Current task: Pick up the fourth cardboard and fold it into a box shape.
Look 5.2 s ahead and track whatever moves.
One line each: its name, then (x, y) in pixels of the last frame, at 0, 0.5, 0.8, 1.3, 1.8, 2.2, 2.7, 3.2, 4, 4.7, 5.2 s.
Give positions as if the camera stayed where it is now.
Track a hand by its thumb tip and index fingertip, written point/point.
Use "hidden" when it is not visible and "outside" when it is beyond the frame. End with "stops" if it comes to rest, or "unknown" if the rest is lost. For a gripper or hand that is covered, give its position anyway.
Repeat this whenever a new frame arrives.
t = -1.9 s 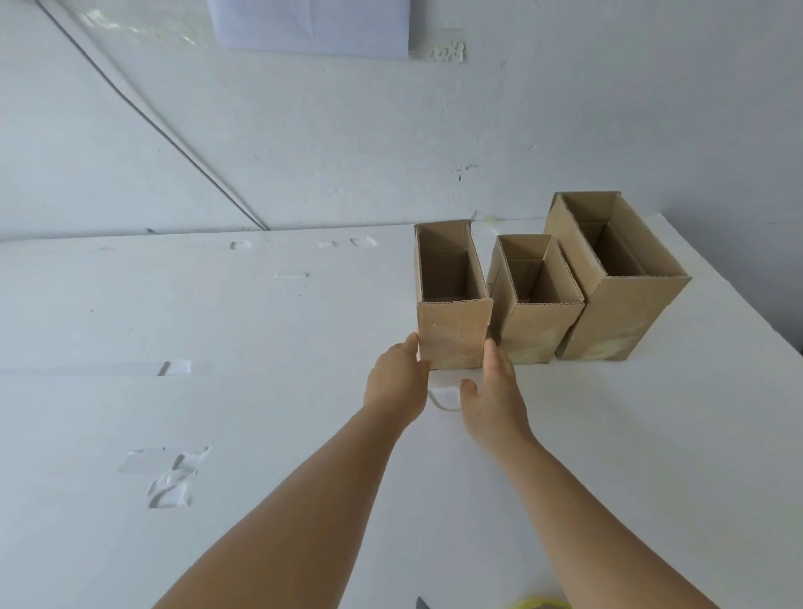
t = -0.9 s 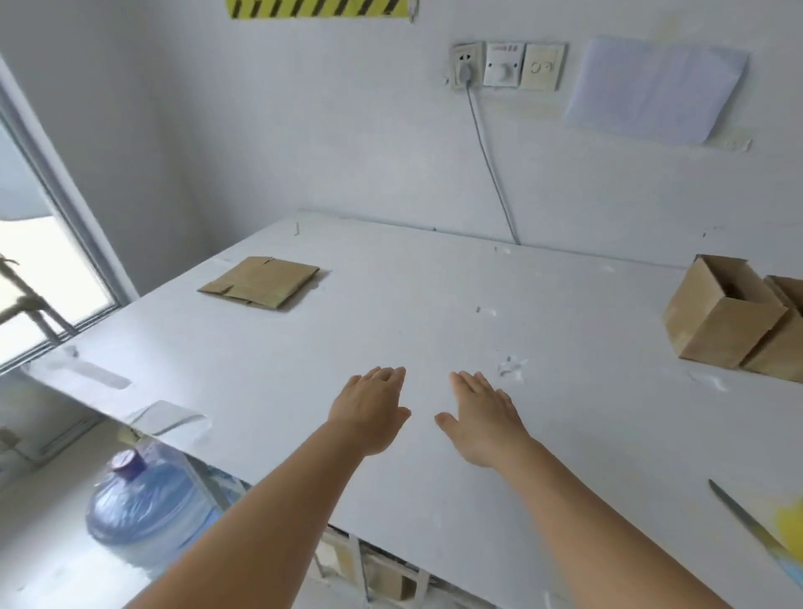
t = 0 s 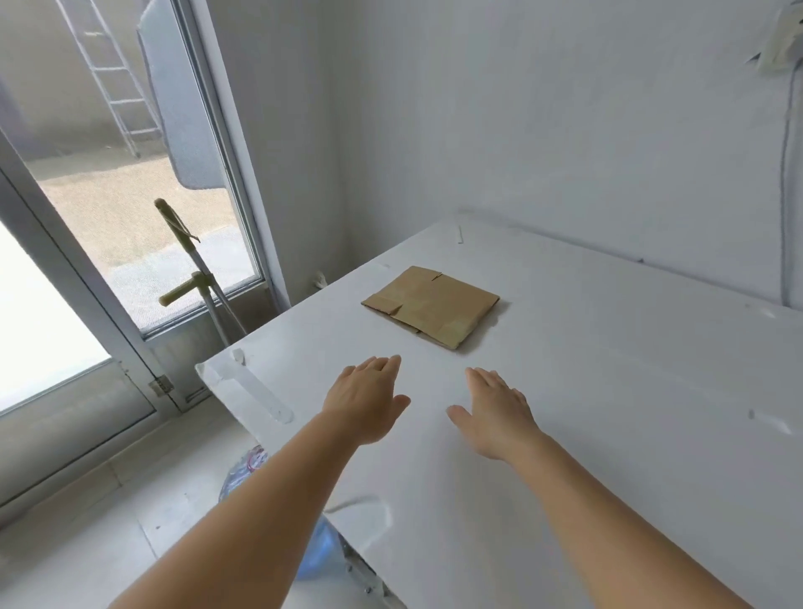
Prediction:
wide folding cardboard box: (430, 305) (430, 305) (430, 305) (444, 316) (562, 404) outside outside outside outside hidden outside
left hand: (407, 387)/(398, 345) (388, 328)/(387, 299) (391, 315)/(394, 292) (397, 329)/(409, 310) (487, 403)/(510, 383) (702, 589)/(747, 569) outside outside outside outside outside
right hand: (452, 400)/(471, 362) (431, 340)/(455, 318) (433, 339)/(461, 325) (460, 351)/(482, 341) (596, 472)/(632, 457) outside unknown

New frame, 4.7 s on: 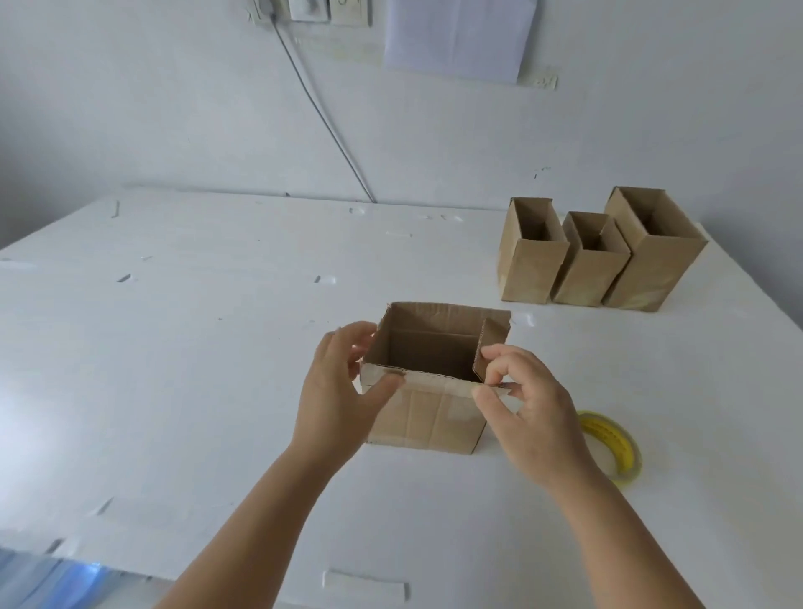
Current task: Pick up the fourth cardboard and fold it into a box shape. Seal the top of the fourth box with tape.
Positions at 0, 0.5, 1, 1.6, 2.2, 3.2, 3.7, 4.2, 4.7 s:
yellow tape roll: (607, 448) (607, 448) (607, 448) (607, 448) (593, 447) (454, 308) (447, 288) (432, 291) (434, 309)
left hand: (398, 376)/(389, 331) (401, 371)/(384, 316) (428, 359)/(431, 342) (443, 381)/(447, 334) (443, 379)/(448, 333) (423, 326)/(435, 315) (398, 282)/(425, 285) (378, 288)/(400, 268) (393, 312)/(402, 301)
right hand: (479, 387)/(488, 395) (472, 372)/(491, 322) (468, 372)/(458, 344) (487, 368)/(491, 336) (585, 469)/(574, 463) (454, 317)/(458, 291) (463, 276)/(484, 230) (414, 307)/(433, 267) (402, 329)/(429, 288)

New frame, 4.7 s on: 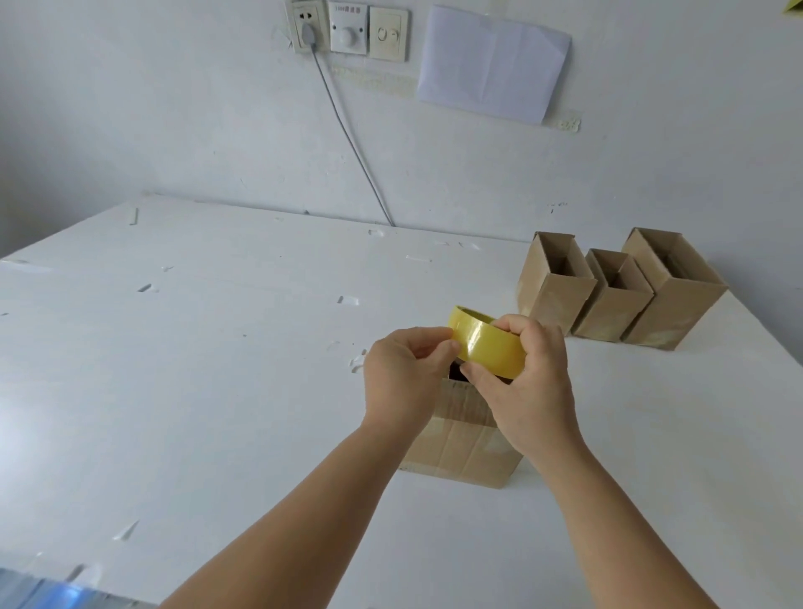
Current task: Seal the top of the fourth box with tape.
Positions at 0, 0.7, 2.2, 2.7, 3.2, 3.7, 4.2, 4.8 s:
yellow tape roll: (487, 343) (486, 335) (471, 357) (463, 356) (455, 359) (457, 359) (467, 355) (585, 382)
left hand: (450, 345)/(460, 335) (450, 328)/(453, 337) (396, 357)/(402, 370) (382, 376)/(384, 388) (397, 394)/(389, 400) (405, 385)/(416, 377) (451, 427)/(450, 350) (451, 423)/(434, 336)
right hand: (458, 363)/(492, 324) (458, 358)/(482, 308) (494, 359)/(503, 337) (494, 354)/(499, 333) (483, 356)/(494, 335) (485, 356)/(496, 333) (478, 373)/(484, 342) (564, 351)/(553, 338)

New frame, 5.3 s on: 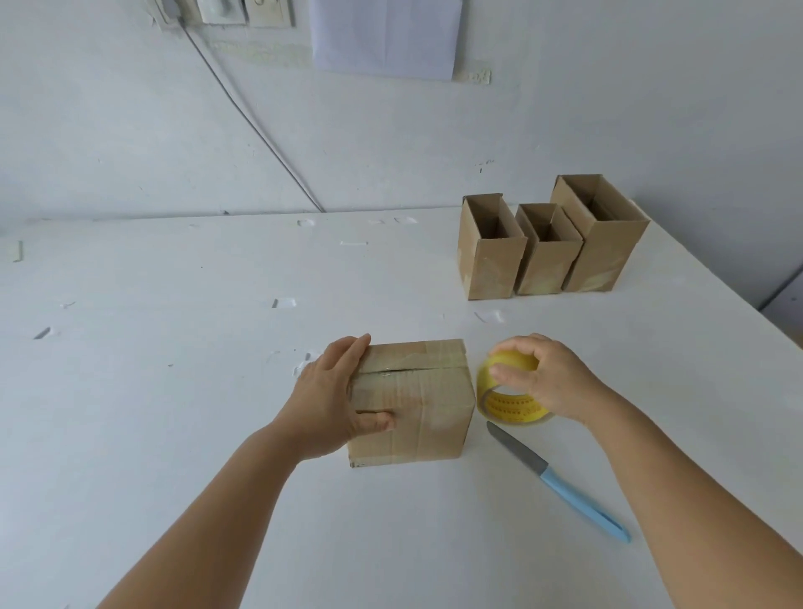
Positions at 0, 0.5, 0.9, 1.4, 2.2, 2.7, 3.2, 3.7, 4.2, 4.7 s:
wide folding cardboard box: (410, 401) (407, 403) (415, 407) (415, 408) (420, 418) stops
yellow tape roll: (513, 387) (502, 390) (502, 392) (503, 401) (520, 381) (527, 372) (539, 365) stops
knife with blue handle: (553, 480) (553, 480) (553, 480) (553, 480) (553, 480) (553, 480) (553, 480) (542, 450) (562, 423) (563, 442)
left hand: (398, 416)/(366, 328) (413, 357)/(387, 354) (467, 345)/(451, 320) (481, 350)/(456, 347) (476, 351)/(487, 335) (510, 368)/(522, 369) (510, 368)/(516, 366) (508, 366)/(511, 364) stops
right hand: (486, 368)/(489, 353) (477, 371)/(478, 357) (473, 367)/(475, 356) (494, 361)/(489, 364) (515, 342)/(511, 356) (533, 331)/(531, 332) (516, 445)/(529, 415) (554, 447)/(542, 447) (575, 430)/(544, 391) (538, 421)/(513, 405)

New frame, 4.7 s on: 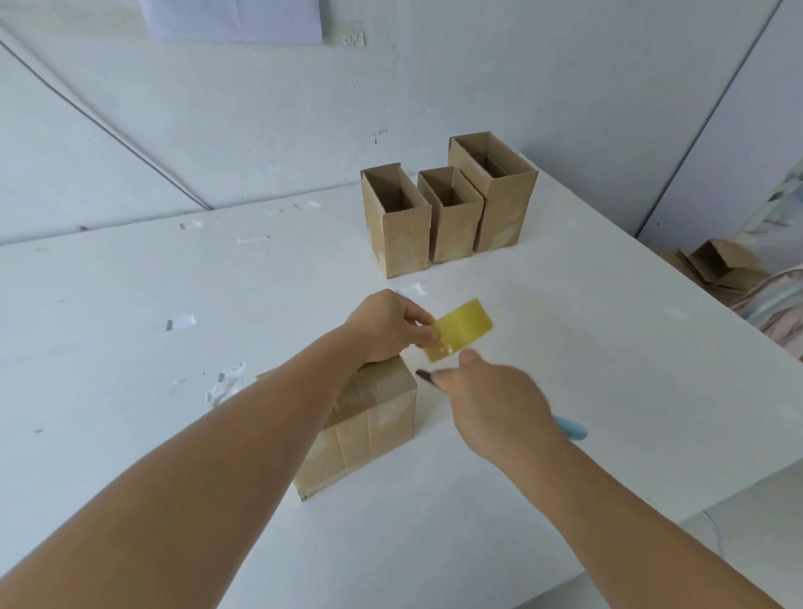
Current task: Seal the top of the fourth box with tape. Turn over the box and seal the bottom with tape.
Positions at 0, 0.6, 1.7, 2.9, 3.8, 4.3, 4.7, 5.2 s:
wide folding cardboard box: (358, 421) (358, 421) (359, 413) (372, 413) stops
yellow tape roll: (457, 329) (457, 315) (430, 265) (348, 253) (408, 250) (404, 263) (413, 272) (442, 290)
knife with blue handle: (496, 403) (453, 395) (475, 420) stops
left hand: (436, 336)/(439, 330) (433, 326)/(436, 322) (415, 293)/(419, 288) (342, 289)/(354, 281) (345, 287)/(344, 300) (357, 289)/(375, 307) (357, 297)/(362, 309) (291, 311)/(292, 332)
right hand: (470, 386)/(445, 376) (463, 409)/(442, 376) (403, 354)/(396, 364) (352, 325)/(346, 311) (447, 226)/(431, 201) (447, 236)/(429, 214) (467, 211)/(432, 220) (426, 254)/(419, 249)

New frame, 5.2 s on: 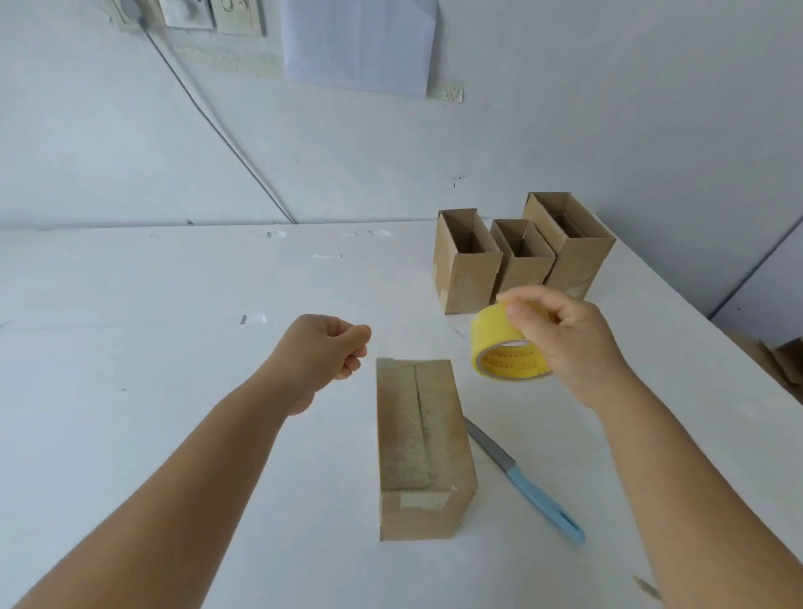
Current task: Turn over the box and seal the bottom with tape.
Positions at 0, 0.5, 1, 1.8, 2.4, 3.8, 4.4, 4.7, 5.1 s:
wide folding cardboard box: (424, 448) (424, 448) (424, 448) (418, 450) (417, 461) stops
yellow tape roll: (512, 342) (506, 372) (489, 393) (479, 405) (472, 401) (512, 403) (522, 390) (524, 388) (524, 382)
knife with blue handle: (518, 477) (518, 477) (518, 477) (518, 477) (518, 477) (518, 477) (518, 477) (515, 460) (557, 464)
left hand: (365, 332)/(364, 351) (353, 353)/(350, 370) (363, 370)/(359, 389) (403, 374)/(389, 361) (460, 365)/(442, 382) (503, 393)/(503, 400) (499, 386)/(505, 387) (499, 384)/(504, 384) (500, 377)/(504, 376)
right hand: (503, 305)/(497, 299) (483, 337)/(477, 337) (468, 358)/(463, 362) (464, 367)/(457, 372) (457, 366)/(454, 365) (511, 360)/(516, 373) (504, 445)/(551, 407) (518, 465)/(498, 441) (545, 466)/(522, 436)

